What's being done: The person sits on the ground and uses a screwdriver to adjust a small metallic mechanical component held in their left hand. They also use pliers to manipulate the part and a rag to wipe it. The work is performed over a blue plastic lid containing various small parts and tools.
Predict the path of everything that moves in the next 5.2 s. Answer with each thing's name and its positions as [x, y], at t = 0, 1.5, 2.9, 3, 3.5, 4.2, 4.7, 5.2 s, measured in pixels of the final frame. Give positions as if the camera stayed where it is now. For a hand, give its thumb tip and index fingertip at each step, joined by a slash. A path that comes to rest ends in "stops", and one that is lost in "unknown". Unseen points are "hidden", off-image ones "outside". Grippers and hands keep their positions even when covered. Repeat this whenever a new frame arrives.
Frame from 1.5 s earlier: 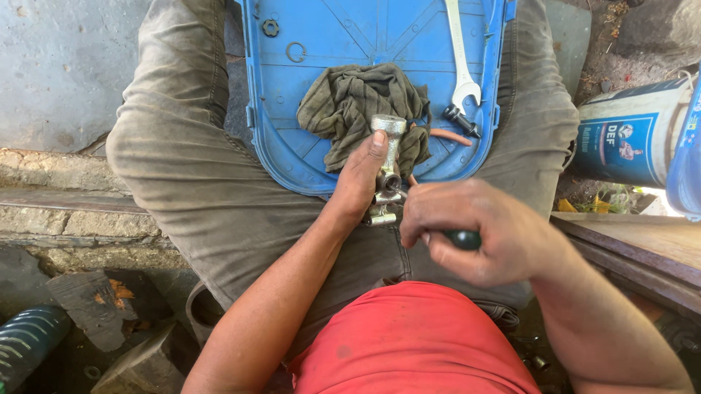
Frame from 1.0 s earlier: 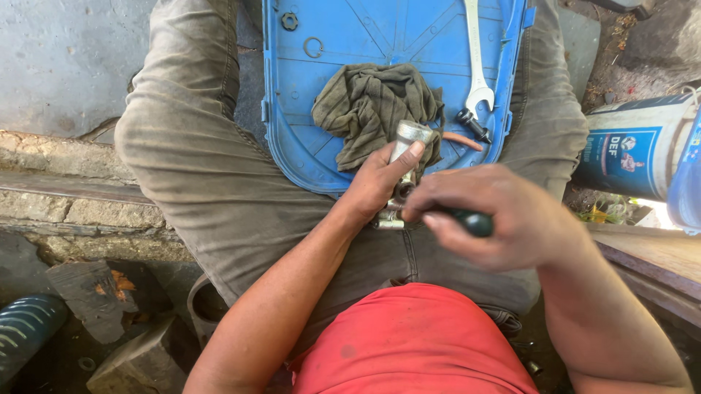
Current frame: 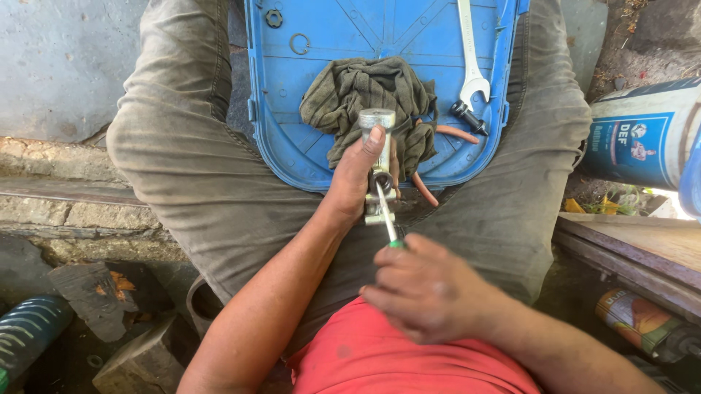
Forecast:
silver metal cylinder housing: [379, 167] [379, 161] [375, 165] [373, 168] [373, 165] [369, 160] [315, 139] [312, 138]
green-handled screwdriver: [393, 241] [404, 232] [456, 195] [453, 203] [447, 205] [467, 225] [443, 152] [428, 144]
left hand: [374, 128]/[390, 158] [378, 127]/[386, 147] [365, 124]/[390, 153] [363, 123]/[389, 152] [362, 121]/[388, 151] [354, 121]/[379, 146] [275, 103]/[318, 117] [296, 106]/[314, 117]
right hand: [386, 306]/[367, 293] [394, 281]/[376, 270] [469, 224]/[456, 219] [468, 218]/[455, 215] [454, 231]/[441, 227] [468, 273]/[450, 266] [415, 187]/[408, 176] [407, 182]/[401, 172]

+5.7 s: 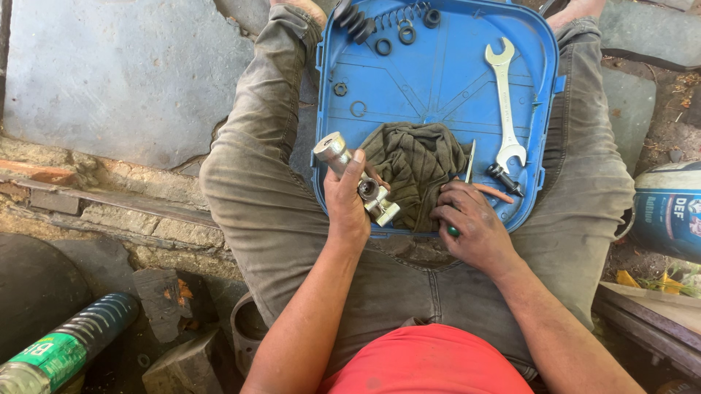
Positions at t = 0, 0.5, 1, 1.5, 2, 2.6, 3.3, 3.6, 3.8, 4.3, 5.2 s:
silver metal cylinder housing: [359, 181] [379, 195] [393, 189] [365, 193] [372, 196] [433, 295] [417, 196] [399, 186] [397, 186] [404, 191] [406, 181]
green-handled screwdriver: [464, 189] [457, 189] [476, 182] [473, 145] stops
olive-green rag: [413, 167] [413, 167] [413, 167] [413, 167] [413, 167] [413, 167] [413, 167] [413, 167] [413, 167] [413, 172] [390, 172]
left hand: [359, 155]/[362, 159] [382, 175]/[386, 178] [395, 160]/[400, 167] [359, 163]/[369, 175] [366, 168]/[375, 178] [384, 167]/[401, 175] [402, 175]/[423, 184] [394, 155]/[401, 166] [392, 155]/[400, 167] [403, 163]/[409, 170] [419, 171]/[416, 169]
right hand: [443, 223]/[435, 214] [438, 227]/[431, 214] [448, 221]/[437, 210] [466, 212]/[471, 199] [446, 229]/[457, 224] [446, 224]/[456, 220] [450, 229]/[461, 216] [452, 222]/[464, 220] [463, 227]/[471, 219] [459, 214]/[462, 209] [425, 231]/[416, 207]

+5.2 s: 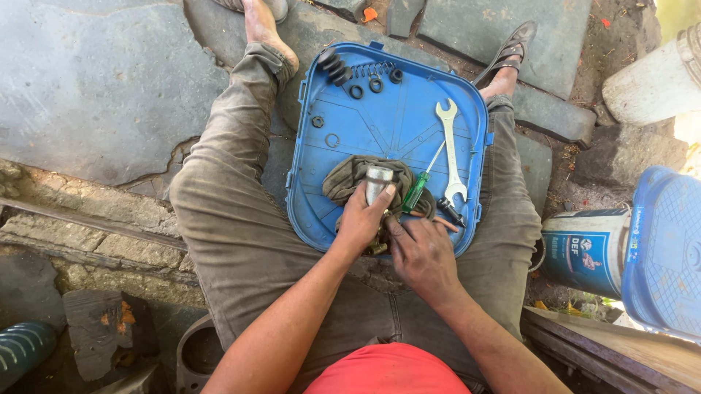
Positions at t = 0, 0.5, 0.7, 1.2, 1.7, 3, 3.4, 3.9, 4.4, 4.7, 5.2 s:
silver metal cylinder housing: [378, 197] [388, 203] [394, 201] [390, 201] [359, 201] [371, 202] [374, 201] [377, 204] [393, 215] stops
pink-handled pliers: [439, 221] [439, 221] [439, 221] [439, 221] [439, 221] [416, 208] [422, 198] [499, 219] [440, 226] [418, 226] [406, 234]
left hand: [392, 188]/[387, 187] [402, 199]/[387, 195] [409, 202]/[392, 193] [403, 199]/[396, 192] [352, 174]/[360, 181] [366, 171]/[374, 181] [372, 171]/[377, 181] [380, 174]/[386, 190] [404, 189]/[409, 205] [402, 187]/[412, 200] [398, 185]/[406, 203]
right hand: [397, 241]/[390, 218] [402, 228]/[394, 227] [417, 233]/[406, 226] [401, 226]/[407, 216] [432, 195]/[440, 189] [436, 246]/[437, 235] [434, 200]/[418, 212] [583, 226]/[540, 222] [497, 236]/[463, 247] [463, 235]/[433, 246] [467, 256]/[419, 275]

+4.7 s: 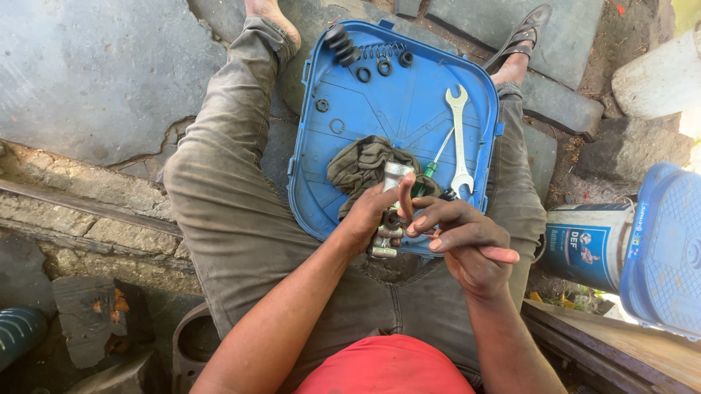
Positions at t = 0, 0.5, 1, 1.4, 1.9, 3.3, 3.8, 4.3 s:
silver metal cylinder housing: [391, 210] [388, 209] [385, 211] [402, 234] [411, 226] [402, 229] stops
pink-handled pliers: [422, 227] [408, 235] [413, 226] [445, 203] [441, 191] [480, 246] [454, 246] [432, 182]
left hand: [402, 182]/[410, 194] [397, 179]/[404, 198] [390, 178]/[394, 198] [395, 206]/[418, 223] [395, 210]/[424, 222] [391, 222]/[414, 223] [393, 224]/[415, 220] [391, 209]/[415, 231]
right hand: [469, 238]/[437, 248] [474, 262]/[420, 278] [420, 228]/[412, 208] [453, 192]/[438, 159] [463, 178]/[438, 154] [463, 251]/[491, 204] [439, 248]/[453, 209] [429, 180]/[417, 168]

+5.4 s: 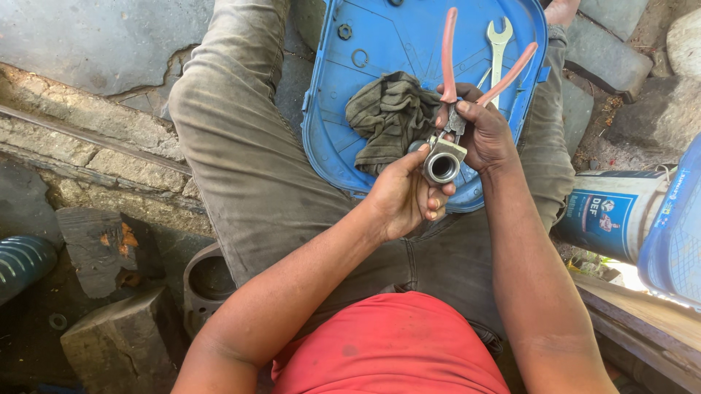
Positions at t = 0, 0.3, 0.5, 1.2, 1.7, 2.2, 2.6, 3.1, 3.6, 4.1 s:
silver metal cylinder housing: [441, 161] [442, 160] [440, 162] [445, 161] [431, 182] [414, 157] [418, 152] [421, 156] [432, 165] [421, 152]
pink-handled pliers: [461, 106] [460, 106] [460, 105] [463, 105] [546, 135] [524, 152] [517, 152] [509, 152] [511, 157] [534, 164]
left hand: [424, 145]/[447, 166] [423, 146]/[447, 166] [422, 146]/[443, 164] [417, 147]/[447, 170] [423, 169]/[444, 178] [414, 130]/[426, 157] [426, 128]/[427, 152] [430, 131]/[430, 155] [444, 145]/[443, 166] [420, 123]/[433, 145]
right hand: [462, 104]/[444, 91] [456, 101]/[446, 100] [457, 101]/[445, 100] [458, 101]/[448, 99] [532, 126]/[533, 99] [514, 149]/[509, 128] [507, 146]/[494, 124] [501, 146]/[487, 123] [494, 157]/[480, 125] [511, 159]/[502, 133]

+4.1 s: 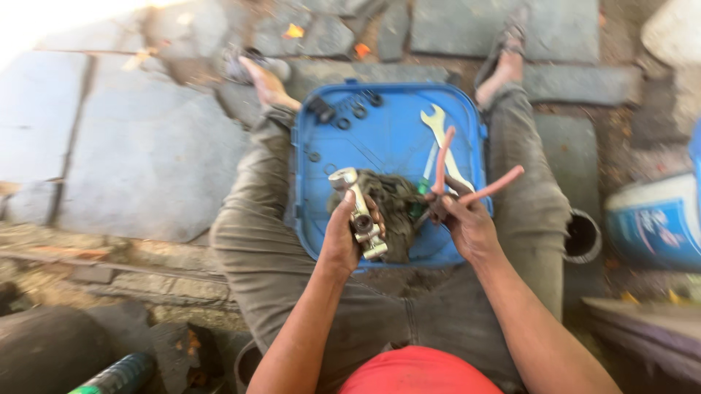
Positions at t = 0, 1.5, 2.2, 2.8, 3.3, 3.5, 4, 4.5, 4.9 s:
silver metal cylinder housing: [360, 214] [243, 212] [338, 232] [314, 235] [253, 240] [264, 231] [250, 237] [250, 243] [258, 248]
pink-handled pliers: [447, 199] [435, 213] [403, 229] [400, 255] [409, 238] stops
left hand: [349, 194]/[371, 206] [178, 212]/[233, 186] [296, 220]/[326, 219] [285, 224]/[328, 242] [220, 242]/[261, 218] [232, 231]/[268, 216] [211, 233]/[256, 230] [209, 237]/[258, 236] [213, 243]/[270, 240]
right hand: [449, 198]/[440, 179] [426, 211]/[418, 200] [389, 216]/[367, 218] [318, 213]/[312, 186] [396, 212]/[389, 207] [392, 216]/[386, 211] stops

